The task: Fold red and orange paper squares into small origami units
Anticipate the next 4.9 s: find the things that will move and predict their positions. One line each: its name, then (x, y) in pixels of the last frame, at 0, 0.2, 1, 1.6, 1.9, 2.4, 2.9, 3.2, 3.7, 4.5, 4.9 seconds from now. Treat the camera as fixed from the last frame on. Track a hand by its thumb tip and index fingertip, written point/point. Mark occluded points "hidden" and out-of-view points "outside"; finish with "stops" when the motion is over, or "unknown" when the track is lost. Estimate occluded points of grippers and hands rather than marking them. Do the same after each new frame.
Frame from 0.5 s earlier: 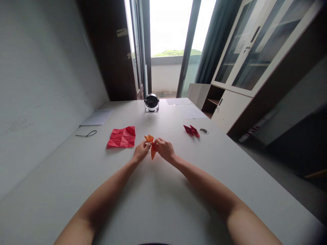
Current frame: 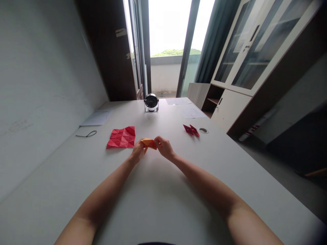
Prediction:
orange origami paper: (149, 143) (151, 141) (152, 146) (149, 139) (149, 142) (153, 145) (153, 142) (157, 142) (155, 140) (154, 138) (126, 133)
left hand: (147, 141)/(149, 141) (146, 141)/(147, 141) (151, 144)/(150, 138) (143, 141)/(143, 139) (141, 139)/(140, 137) (139, 138)/(136, 137) (142, 139)/(140, 140) (147, 140)/(145, 142) (153, 145)/(152, 142) (142, 137)/(143, 137) (116, 134)/(117, 134)
right hand: (156, 142)/(155, 143) (157, 141)/(156, 143) (157, 145)/(156, 146) (161, 140)/(160, 141) (160, 139)/(160, 141) (162, 138)/(161, 138) (161, 138)/(164, 141) (162, 137)/(164, 140) (159, 138)/(160, 140) (171, 130)/(172, 132) (166, 134)/(167, 135)

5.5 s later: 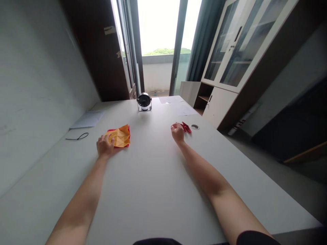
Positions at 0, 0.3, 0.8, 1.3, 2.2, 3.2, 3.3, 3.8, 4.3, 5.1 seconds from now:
red origami paper: (183, 127) (181, 126) (181, 126) (151, 139) (144, 146) (144, 140) (144, 140) (147, 144) (146, 144) (149, 145)
left hand: (113, 138)/(111, 135) (125, 144)/(123, 139) (125, 141)/(126, 137) (139, 145)/(141, 143) (140, 148)/(140, 149) (133, 142)/(133, 144) (135, 143)/(135, 146) (145, 143)/(146, 146) (146, 145)/(147, 143) (148, 149)/(149, 143)
right hand: (173, 127)/(173, 127) (184, 129)/(183, 127) (187, 129)/(184, 129) (159, 139)/(157, 140) (151, 146)/(148, 146) (157, 135)/(155, 136) (157, 135)/(156, 136) (152, 136)/(151, 138) stops

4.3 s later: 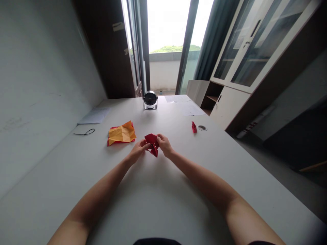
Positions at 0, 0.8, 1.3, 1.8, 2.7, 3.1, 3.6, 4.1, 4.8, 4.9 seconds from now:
red origami paper: (152, 144) (155, 144) (146, 144) (149, 144) (149, 137) (150, 143) (152, 142) (150, 137) (129, 127) (127, 126)
left hand: (151, 144)/(152, 142) (153, 149)/(154, 142) (144, 141)/(144, 141) (147, 143)/(146, 140) (142, 139)/(142, 139) (139, 138)/(137, 136) (145, 140)/(142, 142) (135, 136)/(134, 137) unknown
right hand: (156, 137)/(155, 139) (157, 136)/(157, 138) (152, 141)/(153, 146) (151, 143)/(150, 142) (159, 135)/(159, 138) (160, 136)/(160, 134) (161, 135)/(158, 137) (165, 134)/(166, 135) (164, 132)/(165, 132) (164, 132)/(165, 132)

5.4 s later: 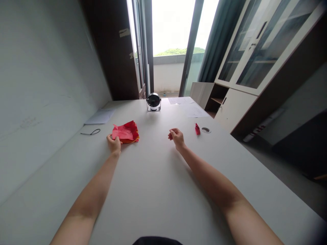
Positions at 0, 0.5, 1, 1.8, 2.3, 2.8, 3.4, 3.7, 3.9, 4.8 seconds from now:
red origami paper: (197, 129) (199, 128) (187, 128) (151, 146) (148, 144) (155, 144) (153, 147) (153, 150) (153, 151) (151, 145)
left hand: (118, 137)/(113, 135) (116, 137)/(110, 133) (137, 141)/(139, 139) (146, 147)/(147, 148) (140, 141)/(139, 143) (142, 144)/(142, 145) (149, 146)/(150, 146) (150, 149)/(150, 151) (149, 149)/(150, 150) (147, 146)/(147, 148)
right hand: (171, 131)/(171, 131) (201, 130)/(202, 128) (189, 134)/(187, 131) (157, 148)/(154, 147) (160, 142)/(158, 143) (162, 141)/(160, 142) (158, 147)/(157, 147) (159, 148)/(155, 148) (158, 148)/(155, 148) (154, 150)/(153, 150)

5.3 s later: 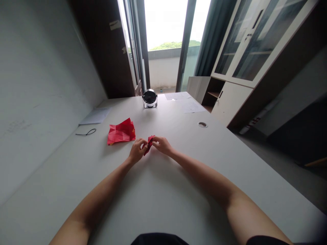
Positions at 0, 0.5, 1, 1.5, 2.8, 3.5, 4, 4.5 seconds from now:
red origami paper: (149, 144) (148, 136) (147, 140) (147, 138) (140, 137) (137, 135) (121, 132) (123, 130)
left hand: (147, 145)/(148, 146) (140, 140)/(140, 142) (138, 139)/(137, 140) (141, 141)/(137, 138) unknown
right hand: (153, 143)/(150, 144) (156, 137)/(153, 137) (157, 135)/(160, 135) (156, 136)/(155, 140) (158, 136)/(160, 138) (154, 141)/(154, 142) (153, 143)/(152, 144) (153, 143)/(152, 144)

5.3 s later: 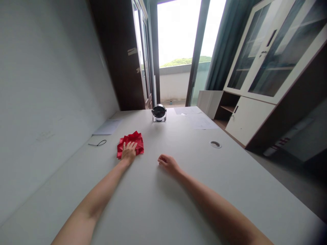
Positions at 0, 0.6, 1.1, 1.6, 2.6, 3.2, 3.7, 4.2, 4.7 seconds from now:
left hand: (135, 151)/(138, 144) (142, 155)/(142, 145) (136, 151)/(136, 145) (154, 162)/(156, 153) (155, 168)/(156, 156) stops

